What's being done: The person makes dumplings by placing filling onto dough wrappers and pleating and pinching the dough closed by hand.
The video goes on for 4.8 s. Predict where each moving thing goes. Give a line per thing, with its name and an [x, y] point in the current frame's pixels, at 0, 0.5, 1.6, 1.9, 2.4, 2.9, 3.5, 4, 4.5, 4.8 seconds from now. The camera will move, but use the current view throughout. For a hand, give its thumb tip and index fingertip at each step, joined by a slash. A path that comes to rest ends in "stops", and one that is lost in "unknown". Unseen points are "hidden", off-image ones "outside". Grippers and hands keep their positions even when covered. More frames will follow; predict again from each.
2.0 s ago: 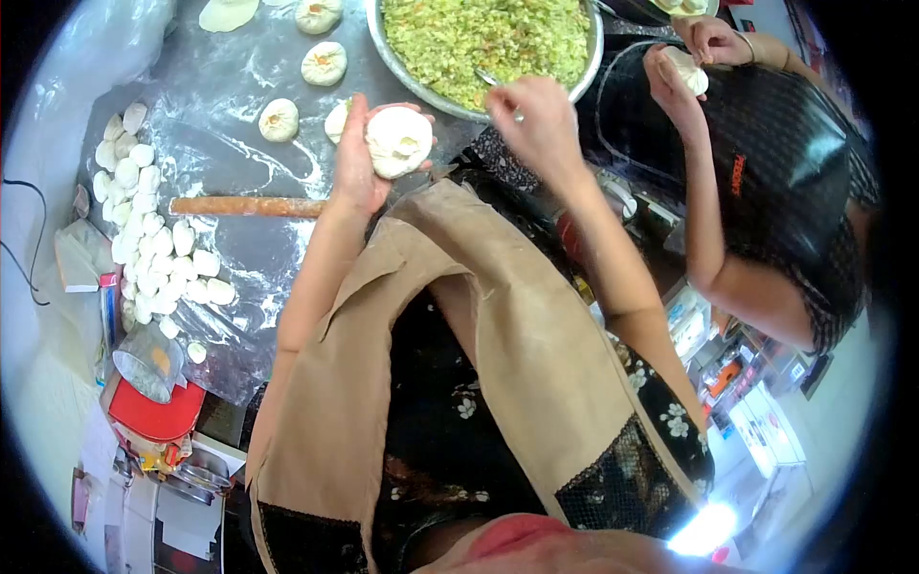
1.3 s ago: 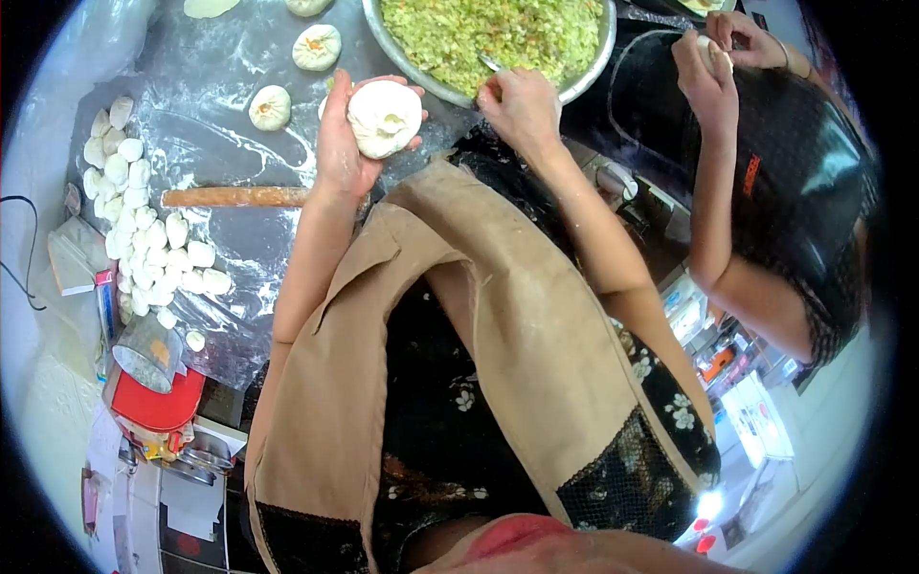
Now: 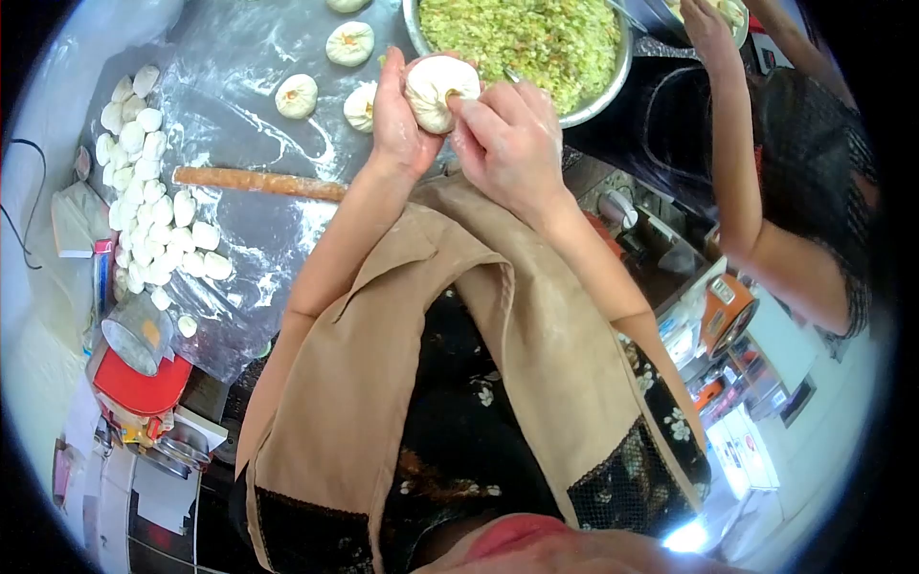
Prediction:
pleated dumpling: [441, 93] [273, 55] [284, 33] stops
round dough wrapper: hidden outside outside [468, 88] [460, 118] [467, 103] [442, 146] [446, 128] [460, 118] [474, 112]
metal spoon: [513, 76] [513, 76] [540, 83] [549, 127] hidden hidden [527, 95] [567, 108] [537, 104] [564, 88]
left hand: [382, 54]/[452, 53] [220, 38]/[278, 7] [183, 19]/outside [442, 61]/[466, 40] [421, 95]/[448, 86] [453, 103]/[462, 69] [333, 142]/[441, 57] [411, 98]/[454, 83] [437, 82]/[460, 76] [445, 72]/[477, 70]
right hand: [462, 125]/[457, 106] [273, 72]/[244, 36] [542, 100]/[543, 83] [558, 67]/[528, 62] [519, 74]/[507, 66] [515, 122]/[500, 110] [517, 130]/[517, 104] [578, 90]/[577, 98] [556, 80]/[542, 80] [580, 83]/[563, 80]

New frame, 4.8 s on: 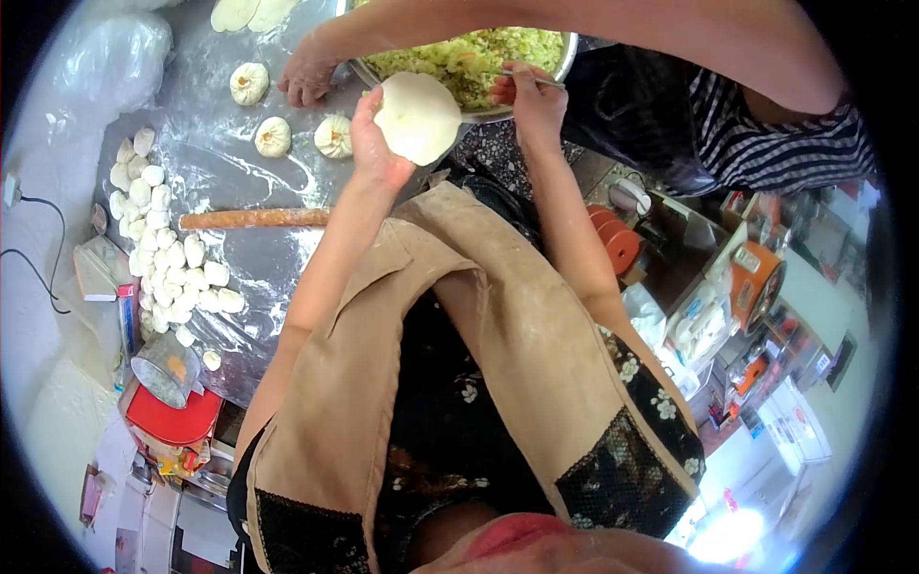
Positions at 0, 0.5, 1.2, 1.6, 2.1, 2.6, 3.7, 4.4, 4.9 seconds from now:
round dough wrapper: [418, 118] [427, 94] [430, 94] [456, 67] [452, 68] [446, 70] [439, 93] [443, 82] [445, 80]
metal spoon: [505, 73] [519, 80] [523, 71] [481, 74] [499, 60] [518, 62] hidden hidden hidden
left hand: [377, 88]/[412, 78] [380, 67]/[424, 53] [381, 64]/[425, 52] [404, 34]/[451, 20] [396, 25]/[456, 19] [390, 26]/[451, 24] [424, 62]/[457, 60] [439, 57]/[460, 53] [444, 53]/[453, 45]
right hand: [520, 64]/[503, 66] [519, 109]/[518, 95] [540, 65]/[525, 60] [475, 125]/[478, 103] [504, 103]/[506, 81] [523, 92]/[523, 73] [483, 65]/[485, 58] stops

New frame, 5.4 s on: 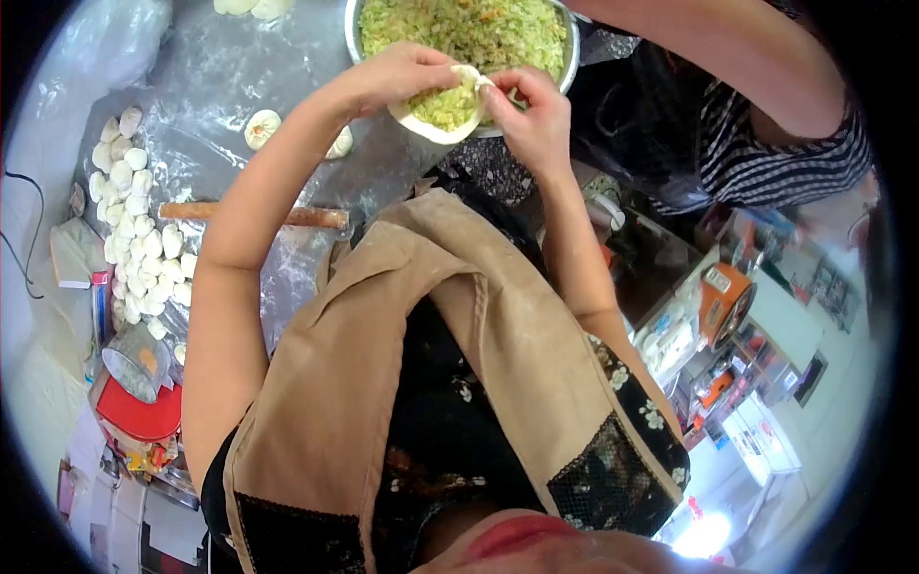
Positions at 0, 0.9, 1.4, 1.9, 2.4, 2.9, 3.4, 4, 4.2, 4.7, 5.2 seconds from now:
round dough wrapper: [442, 105] [441, 103] [445, 95] [458, 86] [456, 68] [448, 72] [450, 94] [471, 100] [470, 106] [473, 73] [469, 82]
left hand: [456, 80]/[461, 83] [451, 94]/[451, 68] [455, 81]/[463, 61] [471, 77]/[473, 63] [440, 53]/[466, 46] [452, 64]/[456, 45] [455, 86]/[461, 72] [477, 81]/[490, 79] [483, 85]/[492, 86] [475, 65]/[482, 39] [474, 68]/[491, 59]
right hand: [490, 95]/[497, 86] [474, 92]/[477, 89] [485, 91]/[492, 84] [495, 90]/[504, 86] [500, 79]/[499, 75] [481, 77]/[489, 77] [477, 98]/[487, 88] [497, 96]/[507, 90] [500, 100]/[509, 92] [492, 92]/[502, 86] [495, 87]/[507, 79]

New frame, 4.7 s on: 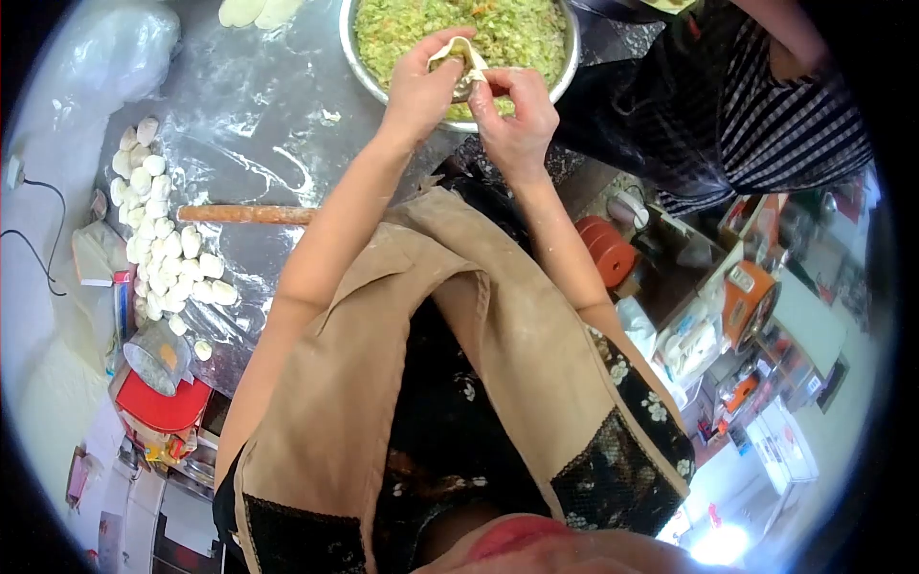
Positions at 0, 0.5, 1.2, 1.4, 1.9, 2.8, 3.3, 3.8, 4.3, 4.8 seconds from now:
round dough wrapper: [459, 67] [455, 77] [450, 69] [449, 73] [444, 77] [441, 49] [369, 94] [332, 130] [331, 136] [339, 129]
left hand: [461, 60]/[468, 33] [459, 63]/[479, 52] [450, 66]/[462, 46] [449, 69]/[461, 44] [444, 62]/[457, 49] [419, 8]/[423, 21] [358, 49]/[391, 44] [301, 78]/[372, 85] [281, 99]/[347, 90] [307, 69]/[364, 74]
right hand: [480, 85]/[488, 78] [481, 79]/[492, 70] [462, 88]/[472, 79] [468, 89]/[478, 81] [459, 82]/[468, 71] [476, 47]/[474, 33] [386, 90]/[392, 75] [362, 126]/[362, 115] [352, 142]/[337, 132] [361, 133]/[344, 117]

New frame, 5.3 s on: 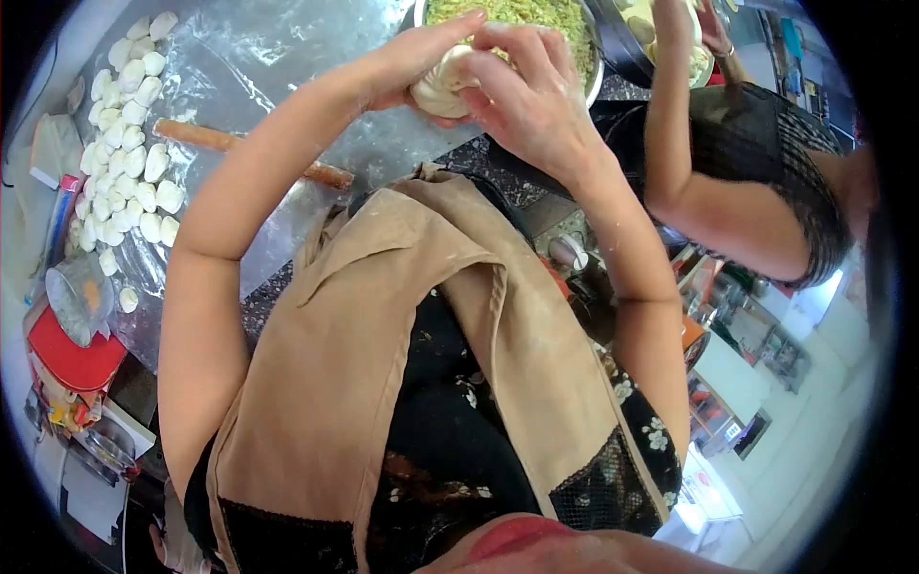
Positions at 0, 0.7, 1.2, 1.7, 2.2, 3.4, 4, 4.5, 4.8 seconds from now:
round dough wrapper: [445, 82] [467, 56] [454, 97] [431, 121] [418, 95] [388, 58] [353, 3] stops
round dough wrapper: hidden hidden hidden outside outside hidden outside outside [415, 73]
metal spoon: [566, 124] [566, 124] [566, 124] [566, 124] [566, 124] [566, 124] [566, 124] [566, 124] [579, 111]
left hand: [486, 21]/[493, 60] [424, 5]/[495, 30] [447, 36]/[489, 55] [431, 57]/[478, 92] [411, 23]/[464, 59] [328, 14]/[403, 11] outside outside [306, 68]/[374, 34]
right hand: [476, 91]/[475, 72] [472, 72]/[489, 65] [486, 105]/[490, 100] [521, 77]/[529, 76] [571, 42]/[576, 49] [381, 70]/outside [338, 14]/outside [564, 143]/[590, 144] [578, 124]/[582, 114]

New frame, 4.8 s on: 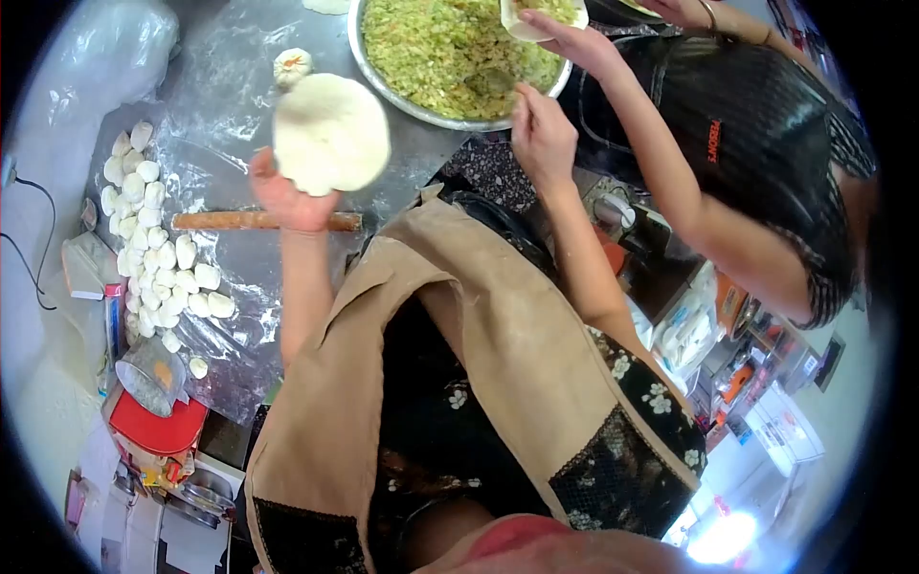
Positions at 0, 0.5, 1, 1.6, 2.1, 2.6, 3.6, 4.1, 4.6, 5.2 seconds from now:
round dough wrapper: [330, 133] [431, 135] [441, 82] [402, 90] [419, 88] [433, 63] [407, 14] [416, 48] [417, 79] [411, 87]
metal spoon: [513, 88] [513, 96] [489, 82] [499, 87] [520, 96] [450, 70] [486, 85] [485, 104] [484, 122] [484, 122]
left hand: [256, 157]/[296, 106] [388, 116]/[419, 99] [390, 57]/[432, 42] [347, 66]/[390, 49] [367, 63]/[410, 48] [378, 35]/[427, 21] outside [361, 18]/[413, 6] [382, 43]/[427, 40] [405, 57]/[432, 58]
right hand: [520, 100]/[521, 88] [516, 83]/[516, 87] [498, 102]/[501, 82] [509, 81]/[508, 82] [534, 100]/[522, 90] [461, 117]/[466, 95] [506, 132]/[496, 110] [466, 81]/[478, 37] [465, 55]/[462, 58] [462, 60]/[459, 55]

